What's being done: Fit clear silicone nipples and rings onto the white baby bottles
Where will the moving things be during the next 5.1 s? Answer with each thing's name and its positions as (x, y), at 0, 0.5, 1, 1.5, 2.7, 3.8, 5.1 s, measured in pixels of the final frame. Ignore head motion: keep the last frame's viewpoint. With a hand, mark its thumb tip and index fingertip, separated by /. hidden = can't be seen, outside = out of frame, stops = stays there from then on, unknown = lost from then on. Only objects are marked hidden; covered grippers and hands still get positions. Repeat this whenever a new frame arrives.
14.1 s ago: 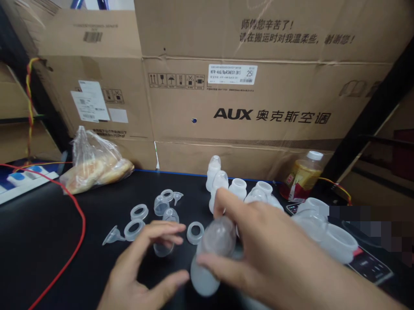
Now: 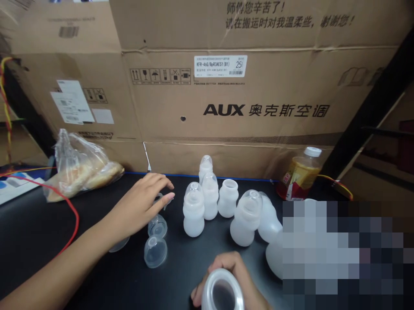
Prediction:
white baby bottle: (222, 299) (224, 302) (224, 301) (223, 298) (221, 304) (220, 305) (216, 289)
clear screw ring: (223, 290) (224, 294) (225, 292) (224, 291) (221, 295) (221, 296) (217, 270)
clear silicone nipple: hidden (170, 201) (167, 202) (169, 191) (220, 289) (221, 293) (218, 262)
left hand: (173, 193)/(172, 195) (172, 200)/(171, 196) (174, 207)/(169, 208) (175, 196)/(168, 200) outside/(228, 281) outside/(230, 274) (145, 264)/(169, 243)
right hand: outside/(206, 277) outside/(205, 274) outside/(203, 279) outside/(203, 280) outside/(198, 280) (227, 303)/(214, 275) outside/(231, 275)

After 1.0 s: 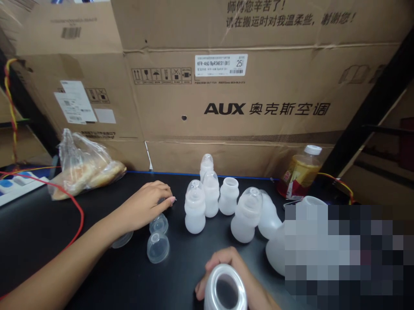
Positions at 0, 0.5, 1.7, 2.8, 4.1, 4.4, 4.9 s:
white baby bottle: (224, 296) (224, 294) (222, 300) (221, 300) (216, 283) (213, 290) (214, 297)
clear screw ring: (225, 288) (224, 286) (221, 290) (221, 290) (218, 266) (214, 271) (213, 276)
clear silicone nipple: (168, 201) (171, 190) (221, 282) (221, 287) (219, 258) (214, 264) (211, 266)
clear dome cap: (158, 247) (158, 247) (158, 247) (158, 247) (156, 247) (165, 249) (198, 258)
left hand: (176, 206)/(170, 207) (176, 195)/(170, 199) outside/(228, 274) outside/(230, 268) (147, 261)/(170, 241) unknown
right hand: outside/(204, 276) outside/(204, 276) outside/(199, 276) (228, 297)/(215, 271) outside/(231, 270) outside/(227, 272) outside/(225, 272)

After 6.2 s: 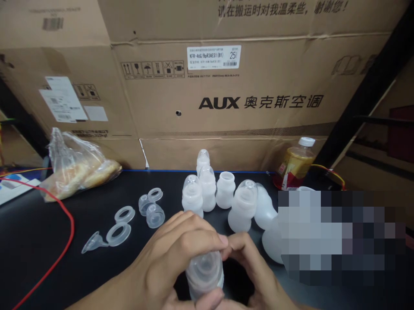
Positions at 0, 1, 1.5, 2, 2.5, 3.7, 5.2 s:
left hand: (223, 293)/(233, 244) (220, 273)/(220, 249) (212, 270)/(225, 255) (221, 272)/(227, 255) (217, 275)/(224, 257) (217, 273)/(223, 257) (232, 282)/(222, 258)
right hand: outside/(218, 262) outside/(208, 256) outside/(212, 263) outside/(212, 262) outside/(212, 258) outside/(213, 263) outside/(213, 262)

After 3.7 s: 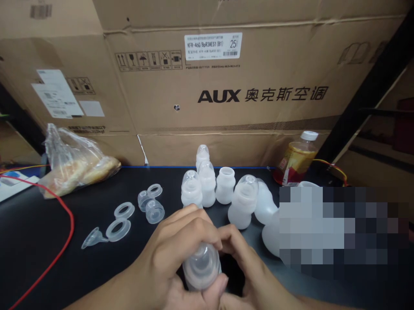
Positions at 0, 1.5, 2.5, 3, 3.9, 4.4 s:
left hand: (216, 268)/(222, 254) (231, 278)/(221, 254) (209, 262)/(218, 257) (210, 259)/(218, 254) (206, 261)/(216, 257) (207, 263)/(216, 259)
right hand: outside/(212, 258) outside/(212, 257) outside/(212, 258) (197, 309)/(211, 256) outside/(211, 259) outside/(212, 260)

